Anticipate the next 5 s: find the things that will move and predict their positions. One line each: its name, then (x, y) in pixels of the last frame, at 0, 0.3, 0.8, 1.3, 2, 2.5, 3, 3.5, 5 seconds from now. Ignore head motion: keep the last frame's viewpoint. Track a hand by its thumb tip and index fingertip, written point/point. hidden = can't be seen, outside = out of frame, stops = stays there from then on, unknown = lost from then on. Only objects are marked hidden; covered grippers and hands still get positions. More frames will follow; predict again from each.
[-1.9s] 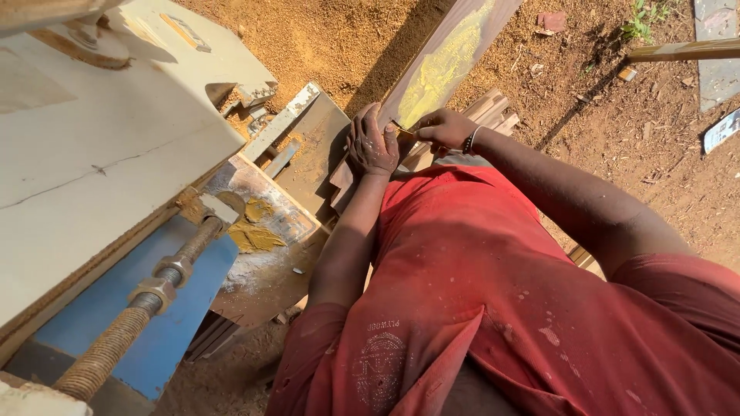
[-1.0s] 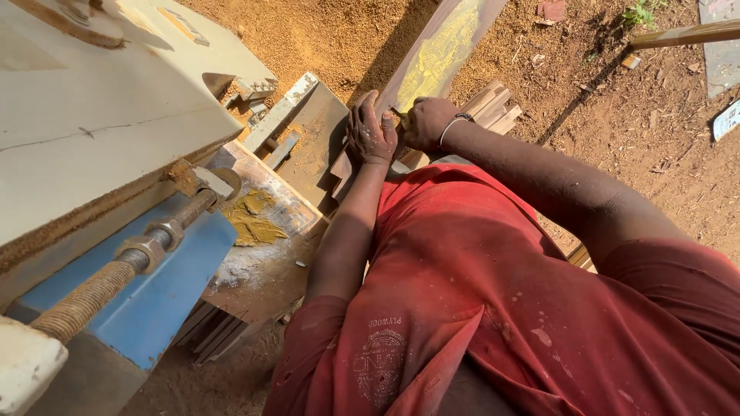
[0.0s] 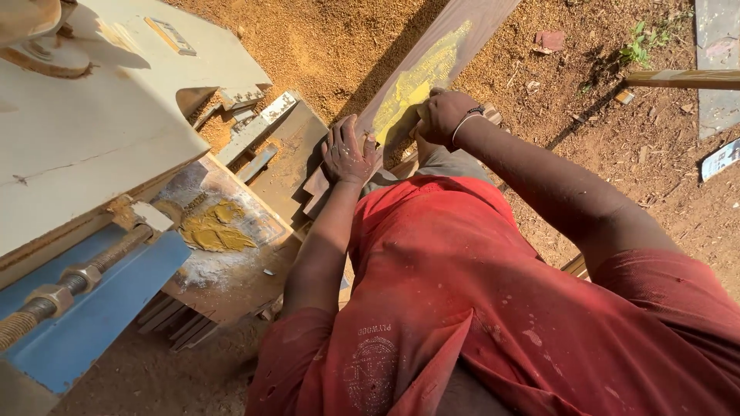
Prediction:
flat orange putty scraper: (421, 119) (407, 104) (400, 103) (391, 94) (513, 82) (576, 10) outside outside outside
left hand: (372, 134)/(353, 114) (370, 133)/(352, 112) (367, 134)/(351, 115) (363, 133)/(351, 114) (359, 115)/(350, 105) (446, 47)/(429, 14) (487, 3)/outside outside outside
right hand: (423, 115)/(428, 112) (406, 98)/(424, 96) (413, 118)/(400, 99) (387, 95)/(407, 92) (524, 63)/(500, 63) outside outside outside outside

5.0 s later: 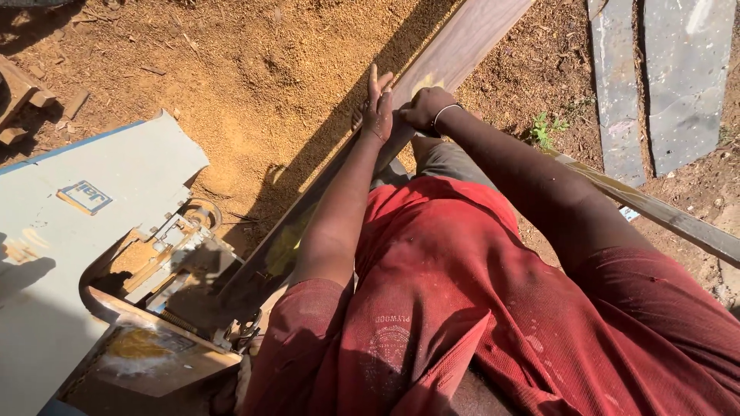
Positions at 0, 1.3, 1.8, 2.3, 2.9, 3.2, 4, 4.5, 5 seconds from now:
flat orange putty scraper: (405, 109) (477, 64) (480, 58) (493, 71) (508, 86) (515, 92) outside (551, 2) outside
left hand: (387, 91)/(374, 68) (393, 97)/(386, 72) (394, 93)/(386, 68) (396, 99)/(388, 72) (395, 93)/(387, 66) (392, 89)/(387, 71) (462, 46)/(435, 29) (442, 45)/(435, 31) (445, 44)/(437, 34)
right hand: (407, 116)/(421, 114) (481, 88)/(476, 65) (486, 67)/(491, 52) (447, 91)/(456, 97) (449, 136)/(444, 113) (517, 76)/(505, 70) (590, 8)/outside (545, 45)/(544, 12) outside

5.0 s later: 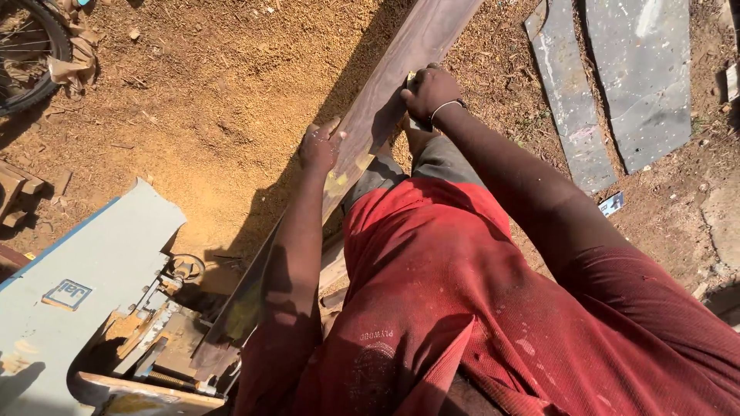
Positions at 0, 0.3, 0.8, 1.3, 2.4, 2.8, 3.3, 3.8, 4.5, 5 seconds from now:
flat orange putty scraper: (412, 81) (397, 120) (401, 99) (406, 74) (392, 77) (377, 86) (394, 64) (408, 42) (436, 14) outside
left hand: (343, 135)/(338, 123) (345, 136)/(339, 122) (345, 137)/(339, 124) (344, 135)/(337, 121) (348, 135)/(343, 122) (347, 135)/(340, 122) (348, 137)/(341, 123) (346, 133)/(340, 119) (357, 120)/(353, 95) (385, 59)/(374, 55)
right hand: (403, 92)/(420, 82) (390, 129)/(404, 127) (410, 134)/(419, 103) (419, 96)/(405, 75) (402, 100)/(398, 83) (373, 96)/(388, 95) (405, 84)/(391, 66) (418, 59)/(414, 49) (441, 30)/(431, 15) outside

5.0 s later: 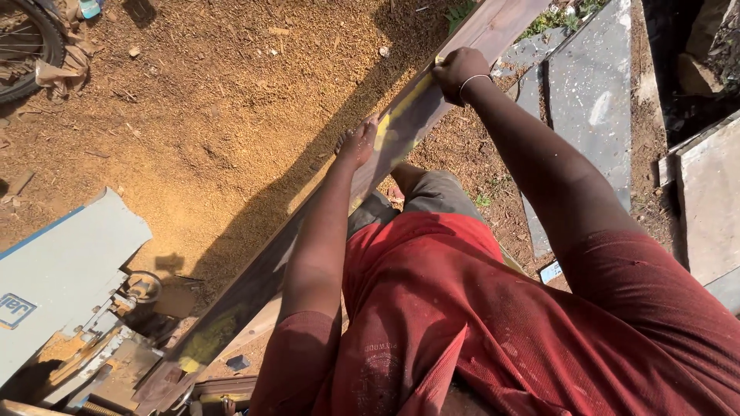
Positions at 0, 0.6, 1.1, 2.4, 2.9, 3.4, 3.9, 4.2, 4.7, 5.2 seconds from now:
flat orange putty scraper: (438, 62) (380, 127) (439, 158) (434, 104) (442, 114) (432, 110) (439, 112) (425, 102) (449, 100) (434, 87)
left hand: (375, 124)/(365, 117) (334, 134)/(340, 136) (358, 136)/(352, 133) (380, 131)/(363, 122) (384, 134)/(365, 112) stops
right hand: (435, 70)/(446, 79) (373, 128)/(396, 132) (437, 140)/(423, 146) (429, 118)/(439, 116) (438, 122)/(444, 117) (441, 130)/(433, 107) (442, 114)/(455, 118) (422, 107)/(435, 112) (453, 108)/(445, 92) (438, 107)/(439, 101)

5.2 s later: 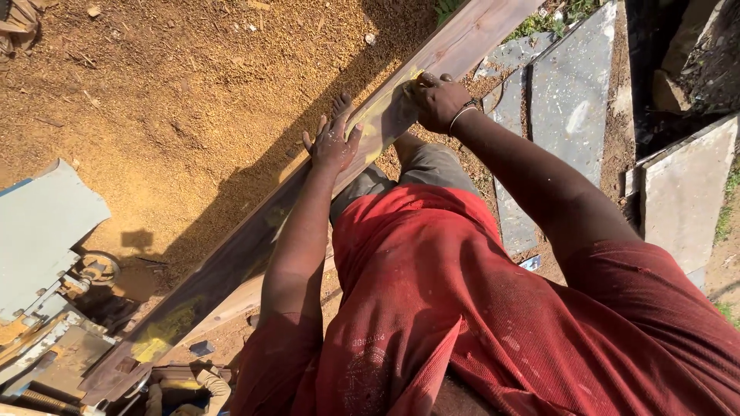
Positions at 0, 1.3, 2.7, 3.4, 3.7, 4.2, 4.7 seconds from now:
flat orange putty scraper: (413, 86) (452, 65) (500, 25) (448, 47) (418, 76) (434, 116) (497, 66)
left hand: (359, 129)/(346, 108) (356, 127)/(342, 113) (352, 130)/(339, 124) (358, 124)/(341, 116) (359, 125)/(343, 116) (356, 123)/(342, 111) (354, 109)/(340, 114)
right hand: (415, 106)/(417, 100) (464, 78)/(452, 62) (507, 35)/(508, 28) (450, 39)/(462, 47) (418, 71)/(431, 82) (441, 98)/(422, 107) (507, 55)/(492, 41)

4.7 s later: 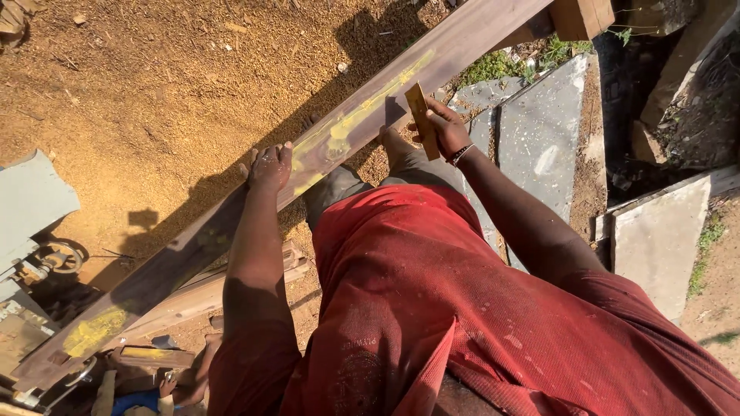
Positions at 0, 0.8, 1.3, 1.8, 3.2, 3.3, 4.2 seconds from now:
flat orange putty scraper: (422, 120) (448, 81) (461, 104) (480, 65) (465, 69) (484, 37) (415, 112)
left hand: (288, 143)/(281, 145) (322, 116)/(309, 121) (328, 118)/(319, 111) (336, 111)/(327, 107) (334, 107)/(326, 101) (333, 109)/(328, 107) (334, 104)/(327, 108)
right hand: (429, 112)/(420, 97) (453, 96)/(447, 84) (471, 88)/(457, 91) (478, 76)/(486, 62) (463, 82)/(465, 66) (480, 44)/(489, 45) (414, 105)/(406, 94)

